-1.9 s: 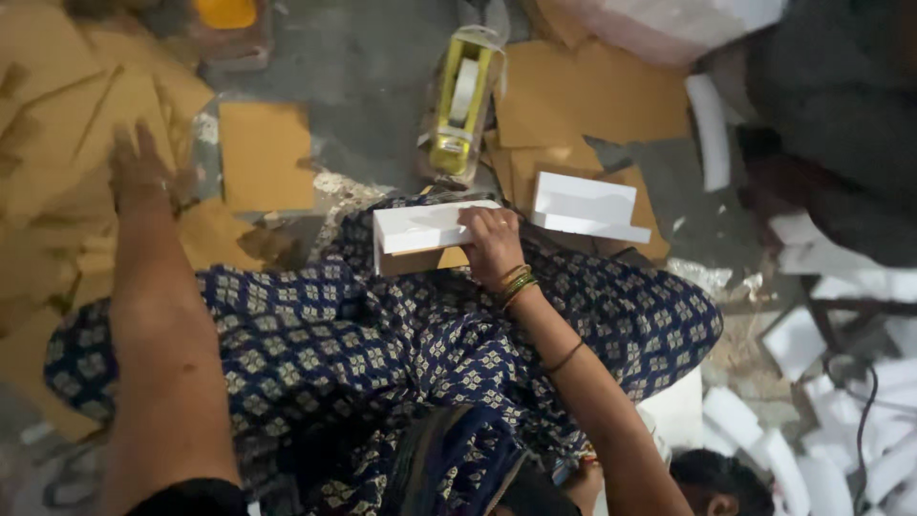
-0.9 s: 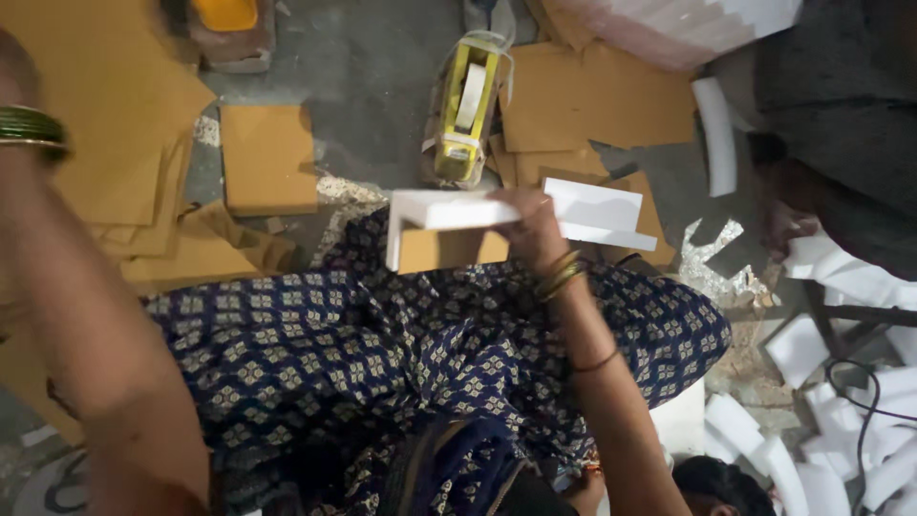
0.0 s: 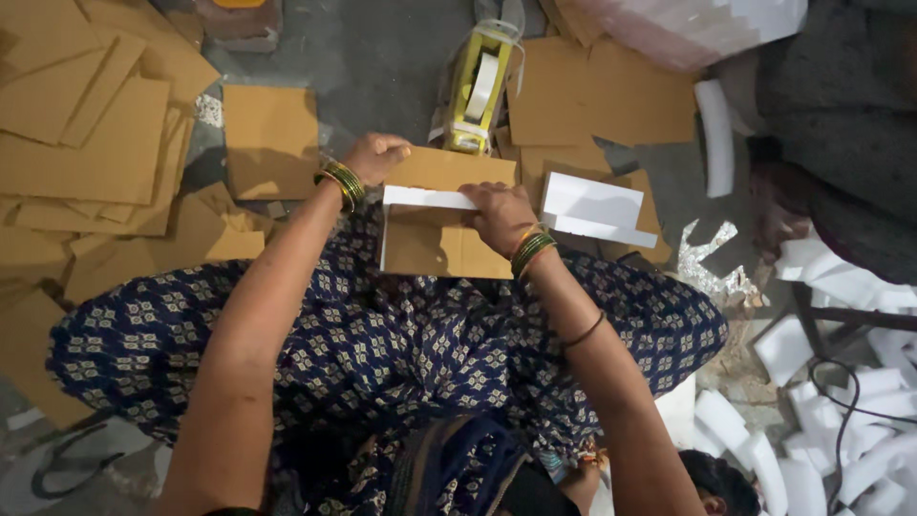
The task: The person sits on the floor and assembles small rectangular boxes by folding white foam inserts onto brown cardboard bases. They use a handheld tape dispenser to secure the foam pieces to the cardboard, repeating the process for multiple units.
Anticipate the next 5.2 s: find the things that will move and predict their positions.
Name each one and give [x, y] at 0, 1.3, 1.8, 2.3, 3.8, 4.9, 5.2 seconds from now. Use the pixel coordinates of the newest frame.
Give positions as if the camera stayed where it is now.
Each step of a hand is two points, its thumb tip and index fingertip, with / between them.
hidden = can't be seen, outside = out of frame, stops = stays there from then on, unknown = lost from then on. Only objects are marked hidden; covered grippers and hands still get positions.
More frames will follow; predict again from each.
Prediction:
white foam corner piece with cardboard lining: [441, 226] [433, 219] [444, 210] [445, 212] [436, 209] stops
left hand: [407, 152]/[408, 149] [398, 161]/[408, 177] [419, 164]/[402, 169] [421, 177]/[409, 159] [402, 163]/[397, 163] [354, 161]/[377, 190] [356, 154]/[372, 197]
right hand: [464, 220]/[461, 196] [460, 218]/[474, 186] [466, 209]/[508, 174] [483, 218]/[493, 198] [465, 219]/[480, 200] stops

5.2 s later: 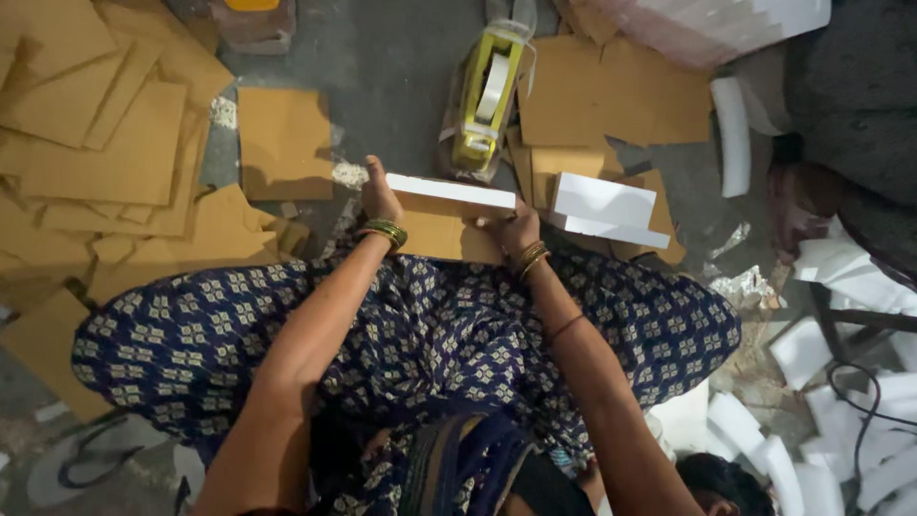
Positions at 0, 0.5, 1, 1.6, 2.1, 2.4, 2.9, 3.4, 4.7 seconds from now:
white foam corner piece with cardboard lining: [447, 212] [441, 207] [435, 214] [426, 213] [426, 212] [423, 216] [429, 217] [427, 217] [480, 230]
left hand: [369, 153]/[384, 195] [483, 203]/[477, 181] [474, 197]/[472, 177] [471, 201]/[461, 183] [475, 221]/[460, 183] [451, 198]/[456, 187] [459, 222]/[468, 193] [463, 221]/[456, 183] [439, 205]/[432, 189]
right hand: [477, 219]/[491, 202] [486, 219]/[487, 195] [486, 123]/[486, 128] [473, 230]/[471, 224] [482, 228]/[486, 225] [500, 169]/[498, 169] [471, 191]/[468, 186] [489, 221]/[492, 193] [490, 143]/[494, 144]

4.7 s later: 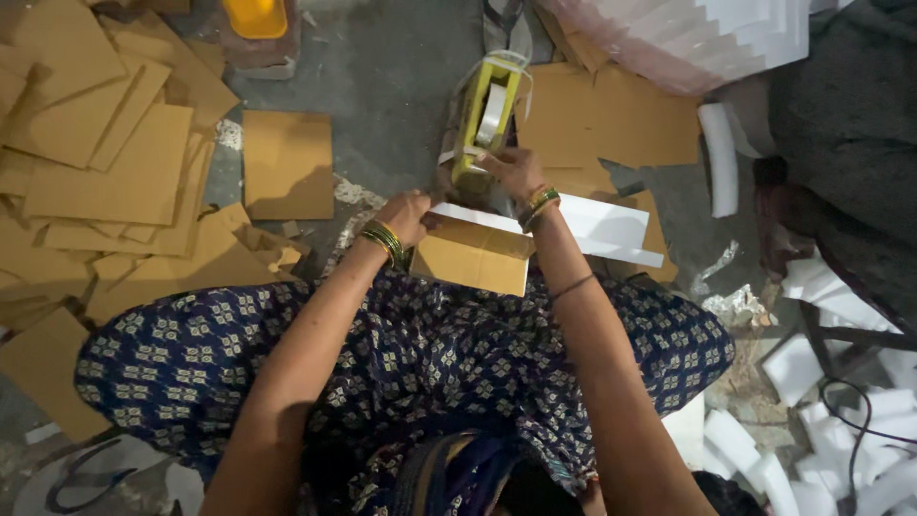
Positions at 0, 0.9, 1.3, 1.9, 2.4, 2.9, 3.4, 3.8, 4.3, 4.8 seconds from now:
white foam corner piece with cardboard lining: [474, 247] [481, 243] [477, 242] [479, 239] [480, 243] [481, 243] [474, 246] [479, 239] [504, 203] [427, 231]
left hand: [434, 222]/[427, 207] [440, 232]/[446, 201] [443, 223]/[446, 197] [448, 214]/[442, 186] [435, 218]/[454, 192] [448, 229]/[443, 194] [448, 235]/[445, 202] [441, 248]/[431, 223] [480, 212]/[470, 181] [446, 218]/[460, 196]
right hand: [483, 162]/[487, 163] [440, 241]/[437, 242] [472, 223]/[473, 218] [456, 172]/[468, 184] [468, 178]/[469, 184] [450, 197]/[462, 187] [458, 204]/[459, 202] [435, 234]/[443, 215] [523, 185]/[546, 177] [495, 146]/[492, 141]

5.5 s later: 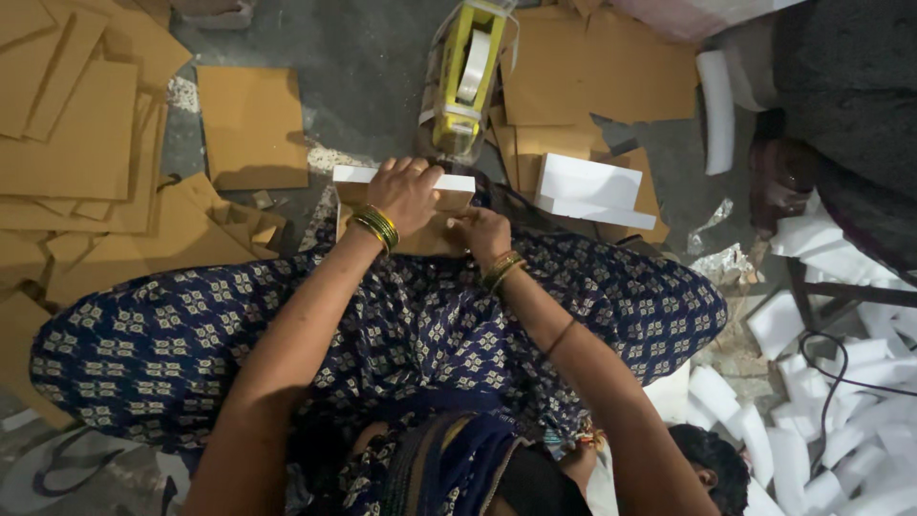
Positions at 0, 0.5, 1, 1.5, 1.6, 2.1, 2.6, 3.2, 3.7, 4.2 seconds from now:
white foam corner piece with cardboard lining: [401, 208] [394, 210] [394, 218] [400, 204] [409, 205] [464, 212] [456, 233] [466, 219] stops
left hand: [435, 192]/[435, 173] [430, 197]/[428, 180] [443, 226]/[440, 188] [425, 215]/[428, 169] [408, 204]/[408, 157] [425, 189]/[427, 169] [419, 189]/[441, 173] [423, 190]/[430, 168] [433, 197]/[432, 170] [436, 198]/[430, 175]
right hand: [450, 221]/[455, 217] [469, 162]/[469, 163] [442, 215]/[441, 211] [438, 214]/[446, 183] [444, 211]/[456, 186] [508, 165]/[511, 150] [466, 131]/[461, 131] [425, 216]/[425, 219] [472, 181]/[469, 182] [443, 154]/[457, 157]

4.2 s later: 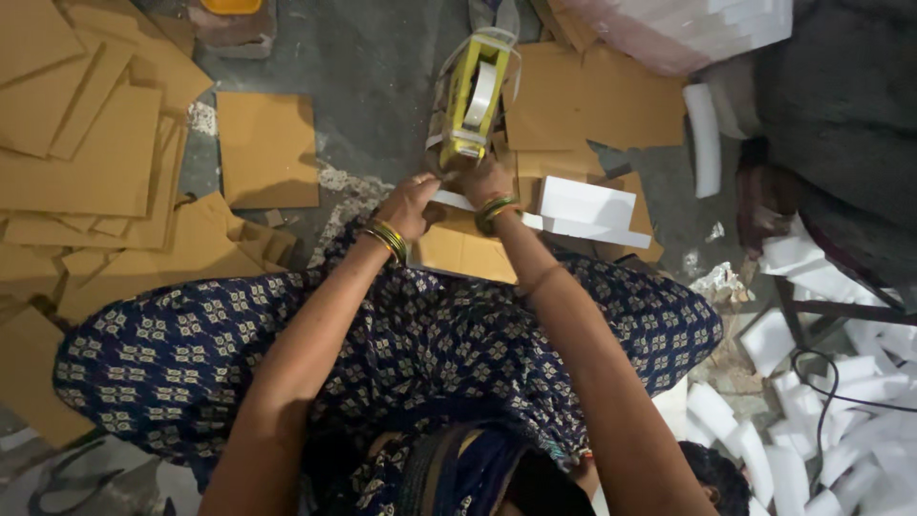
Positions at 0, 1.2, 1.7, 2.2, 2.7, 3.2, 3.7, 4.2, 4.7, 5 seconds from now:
white L-shaped foam piece: [589, 211] [589, 211] [589, 211] [582, 226] [417, 258] [400, 247] [455, 203] [440, 199] [430, 228] [479, 187]
small brown cardboard sheet: [266, 151] [266, 151] [269, 145] [290, 59] [472, 151] [460, 216] [423, 238] [442, 229] [432, 258] [482, 221]
left hand: [444, 210]/[439, 188] [417, 234]/[414, 199] [278, 163]/[241, 154] [250, 78]/[250, 66] [432, 160]/[423, 136] [426, 195]/[426, 173] [443, 184]/[435, 184] [446, 209]/[433, 189] [275, 96]/[266, 92] [128, 101]/[117, 108]
right hand: [451, 167]/[465, 171] [534, 199]/[527, 153] unknown

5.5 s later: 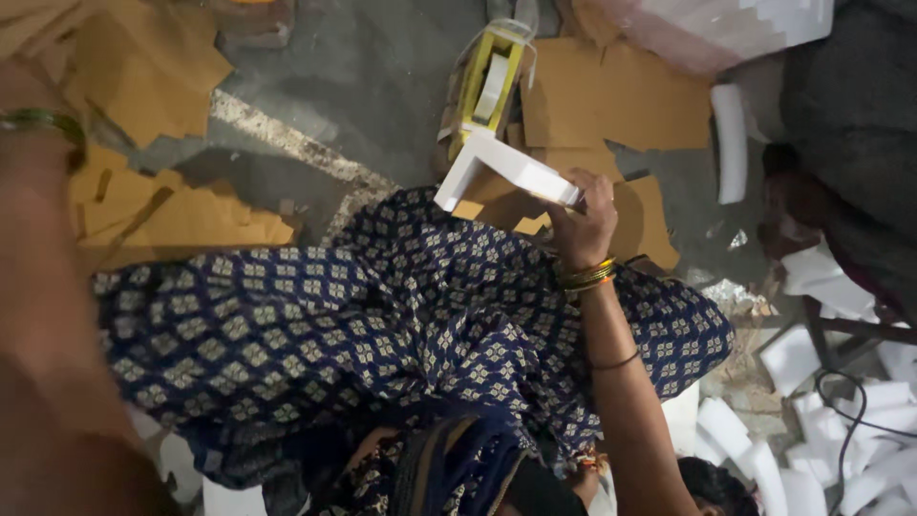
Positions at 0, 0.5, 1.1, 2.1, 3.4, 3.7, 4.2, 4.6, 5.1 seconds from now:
white L-shaped foam piece: [504, 172] [488, 173] [630, 96] [419, 203] [435, 212] [441, 190] [456, 185] [452, 195] [452, 186]
small brown cardboard sheet: [502, 202] [490, 203] [643, 152] [435, 237] [433, 247] [443, 223] [453, 221] [450, 229] [449, 222]
large brown cardboard sheet: hidden hidden [339, 148] [439, 150] [431, 185] [436, 167] [458, 169] [453, 180] [453, 171]
left hand: [57, 56]/[56, 68] outside/[12, 39] [279, 56]/[284, 65] [402, 168]/[401, 153] [412, 183]/[423, 182] [406, 162]/[432, 153] [423, 201]/[419, 173] [424, 213]/[426, 170] [423, 209]/[405, 162]
right hand: [544, 199]/[570, 176] [529, 199]/[552, 176] [626, 166]/[644, 150] [461, 215]/[456, 187] [456, 223]/[451, 197] [467, 201]/[470, 176] [494, 211]/[536, 172] [490, 216]/[497, 196] [483, 217]/[490, 199]

